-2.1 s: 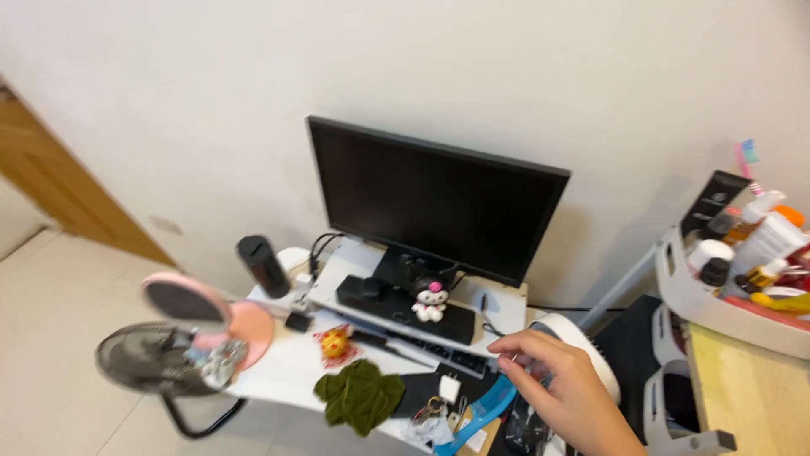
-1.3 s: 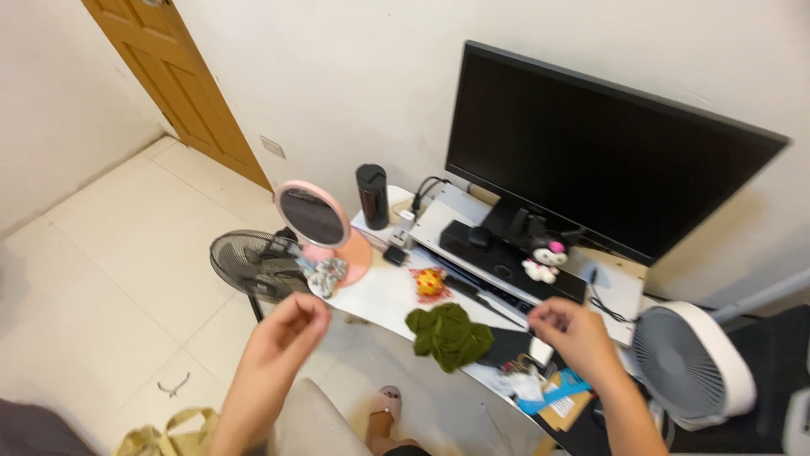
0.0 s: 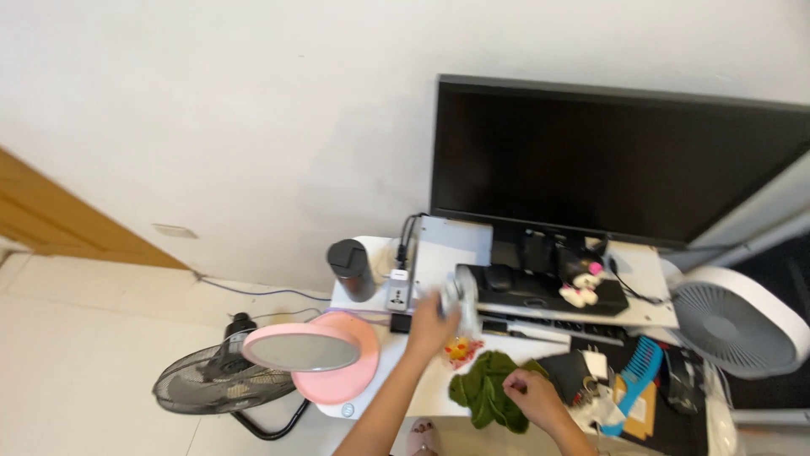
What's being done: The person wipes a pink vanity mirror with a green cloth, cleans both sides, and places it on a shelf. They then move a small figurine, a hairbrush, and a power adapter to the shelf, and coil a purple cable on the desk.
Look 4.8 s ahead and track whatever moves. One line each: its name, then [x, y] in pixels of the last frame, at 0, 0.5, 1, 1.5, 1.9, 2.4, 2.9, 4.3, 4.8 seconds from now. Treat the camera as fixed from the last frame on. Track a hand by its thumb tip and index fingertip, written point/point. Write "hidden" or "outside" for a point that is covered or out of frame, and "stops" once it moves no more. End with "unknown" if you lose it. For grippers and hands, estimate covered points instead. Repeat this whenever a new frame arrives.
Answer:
pink round mirror head with stem: [301, 348] [301, 348] [301, 348] [301, 348] [301, 348] [306, 349] [291, 358] [345, 370] [379, 386]
pink round mirror base tray: [337, 364] [337, 364] [337, 364] [337, 364] [342, 357] [338, 368] [232, 322] [257, 346] [338, 348]
green cloth: [494, 389] [495, 385] [492, 389] [507, 389] [494, 378] [492, 359] [492, 359] [492, 359] [486, 370]
gray-blue scrunchie: [461, 299] [470, 238] stops
left hand: [457, 315]/[450, 309] [402, 387]/[399, 396] [230, 371]/[221, 351] [296, 396]/[287, 380] [343, 357]/[331, 342] [315, 399]/[319, 388] [169, 340]/[184, 337] [191, 347]/[220, 337] [289, 338]/[313, 326]
right hand: [507, 386]/[504, 390] [491, 414]/[491, 409] [505, 393]/[507, 377] [529, 379]/[531, 362] [528, 357]/[530, 345] [320, 361]/[317, 314] [328, 349]/[320, 355] [388, 403]/[372, 379] [488, 367]/[519, 377]

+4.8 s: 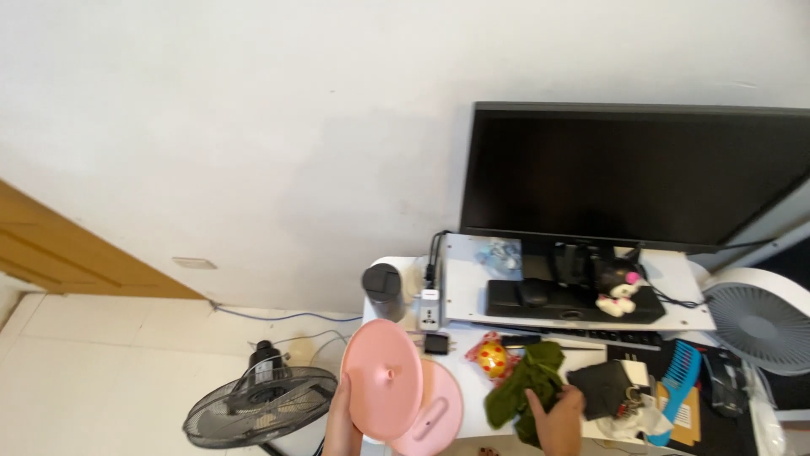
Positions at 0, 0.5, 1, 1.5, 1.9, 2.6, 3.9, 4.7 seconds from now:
pink round mirror base tray: [382, 379] [468, 371] [555, 342] [547, 337] [564, 339] [566, 345] [610, 314] [583, 325]
green cloth: [528, 389] [577, 397] [539, 376] [585, 349] [529, 375] [595, 340] [577, 356] [642, 330]
left hand: [341, 374]/[359, 359] [421, 366]/[433, 353] [494, 374]/[496, 353] [519, 380]/[497, 339] [503, 367]/[496, 329] [506, 377]/[488, 334] [532, 347]/[518, 299] [504, 333]/[508, 301]
right hand: [531, 386]/[563, 394] [613, 377]/[614, 383] [507, 413]/[497, 375] [589, 321]/[580, 267] [527, 416]/[512, 370] [592, 337]/[590, 288] [548, 346]/[539, 289] [585, 296]/[570, 255]

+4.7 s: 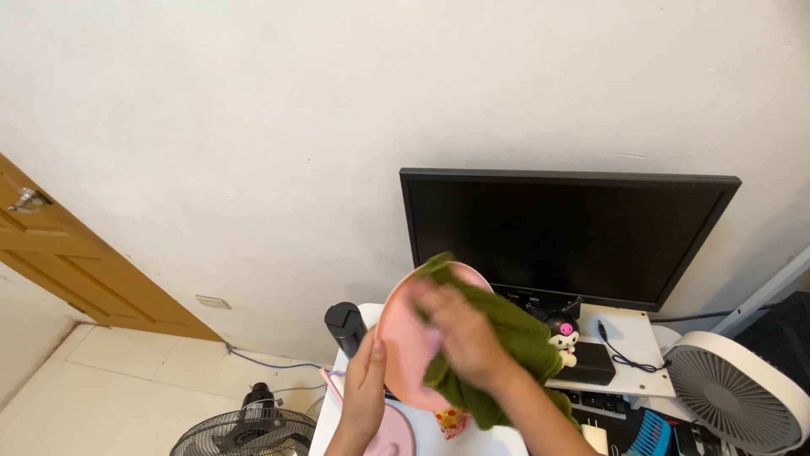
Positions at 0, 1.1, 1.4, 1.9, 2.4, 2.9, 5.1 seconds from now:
pink round mirror base tray: [430, 334] [440, 317] [415, 302] [378, 308] [372, 322] [374, 342] outside
green cloth: [494, 348] [454, 365] [424, 351] [460, 309] [411, 337] [402, 348] hidden
left hand: [374, 339]/[394, 318] [377, 320]/[401, 314] [358, 303]/[379, 311] [335, 288]/[351, 306] [351, 281]/[352, 303] [372, 293]/[377, 314] outside
right hand: [441, 312]/[425, 276] [396, 346]/[389, 305] [395, 358]/[378, 322] [432, 300]/[410, 259] [414, 319]/[393, 284] [377, 326]/[357, 301] unknown

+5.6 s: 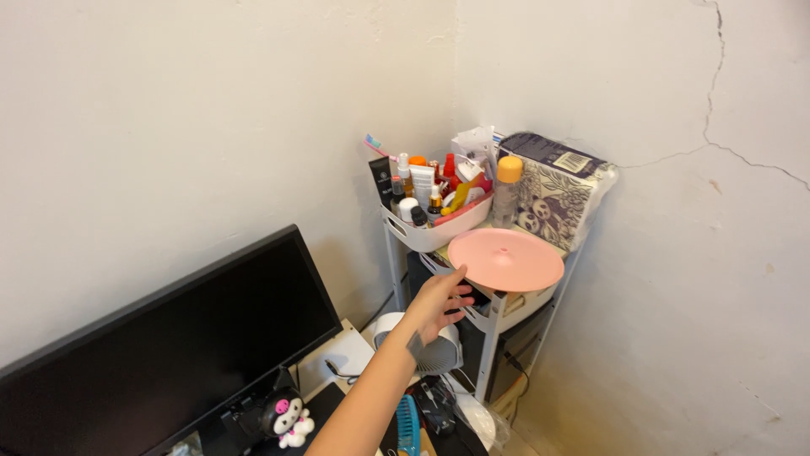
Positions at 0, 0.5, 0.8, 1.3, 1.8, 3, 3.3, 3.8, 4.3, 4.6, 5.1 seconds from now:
pink round mirror base tray: [505, 258] [505, 258] [505, 258] [521, 246] [529, 243] [533, 240] [535, 238] [523, 250] hidden hidden hidden
clear bottle with yellow cap: [506, 191] [506, 191] [506, 191] [506, 191] [513, 188] [525, 188] [529, 192] [519, 196] hidden hidden hidden
left hand: [468, 267]/[458, 282] [431, 281]/[400, 252] [442, 255]/[392, 233] [444, 247]/[433, 262] [491, 264]/[480, 256] [503, 276]/[483, 263] [501, 276]/[476, 259] [374, 379]/[376, 376] outside outside outside

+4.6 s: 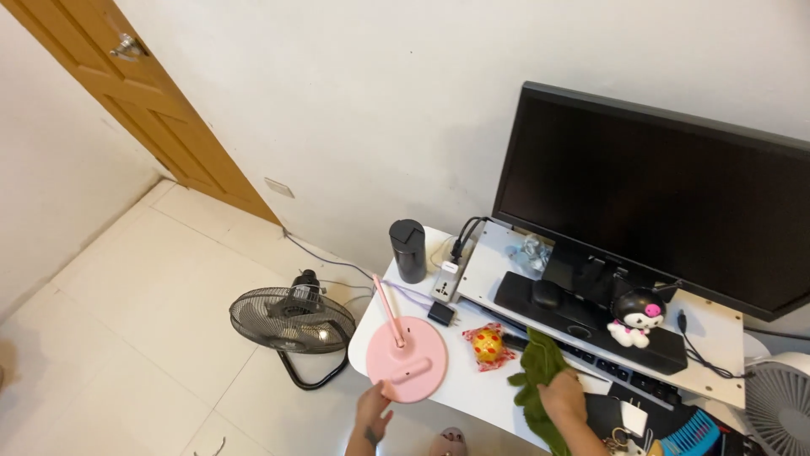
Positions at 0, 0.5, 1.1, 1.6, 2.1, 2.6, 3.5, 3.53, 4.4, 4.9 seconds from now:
pink round mirror head with stem: [406, 358] [389, 352] [388, 290] [405, 277] [355, 269] [389, 288] [389, 293] [389, 293] [387, 277] [412, 301]
green cloth: [542, 384] [543, 381] [413, 317] [474, 290] [411, 298] [427, 295] [407, 282] [406, 282] [419, 292] [438, 287]
left hand: [378, 379]/[383, 382] [379, 361]/[376, 357] [352, 325]/[360, 323] [352, 290]/[356, 283] [330, 246]/[322, 225] [355, 262]/[379, 263] [353, 269]/[359, 260] [352, 270]/[357, 259] [348, 246]/[370, 248] [402, 262]/[409, 272]
right hand: [539, 380]/[562, 374] [563, 397]/[561, 374] [382, 337]/[383, 291] [458, 251]/[452, 246] [388, 332]/[396, 277] [377, 285]/[356, 290] [385, 304]/[381, 259] [386, 299]/[386, 254] [438, 270]/[421, 256] [445, 239]/[433, 225]

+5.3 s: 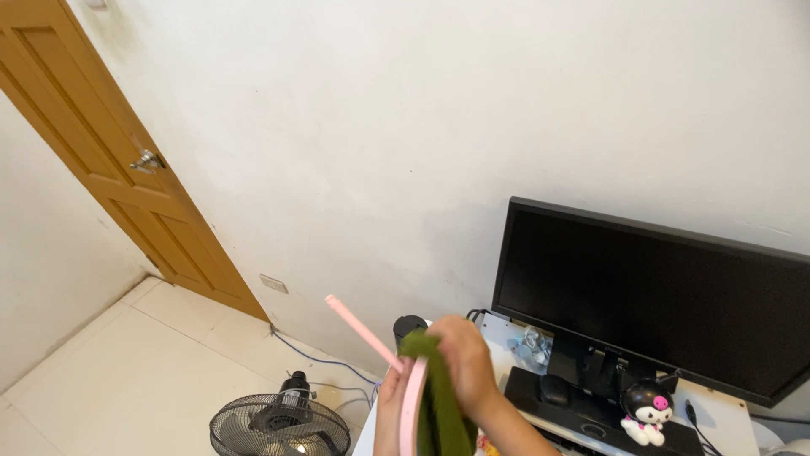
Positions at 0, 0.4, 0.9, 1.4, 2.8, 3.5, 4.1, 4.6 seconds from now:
pink round mirror head with stem: [419, 408] [425, 388] [454, 392] [456, 409] [452, 406] [471, 375] [468, 305] [491, 369]
green cloth: [440, 399] [448, 408] [505, 380] [495, 395] [482, 377] [499, 377] [513, 367] [537, 352]
left hand: [410, 357]/[418, 363] [392, 360]/[406, 367] [357, 386]/[311, 355] [448, 441]/[445, 393] [451, 396]/[455, 377] [458, 415]/[451, 382] [426, 340]/[419, 318] [449, 361]/[463, 330]
right hand: [441, 355]/[421, 353] [457, 350]/[434, 365] [523, 342]/[499, 347] [519, 361]/[489, 344] [502, 352]/[485, 350] [531, 346]/[525, 362] [538, 352]/[537, 340] [532, 312]/[521, 293]

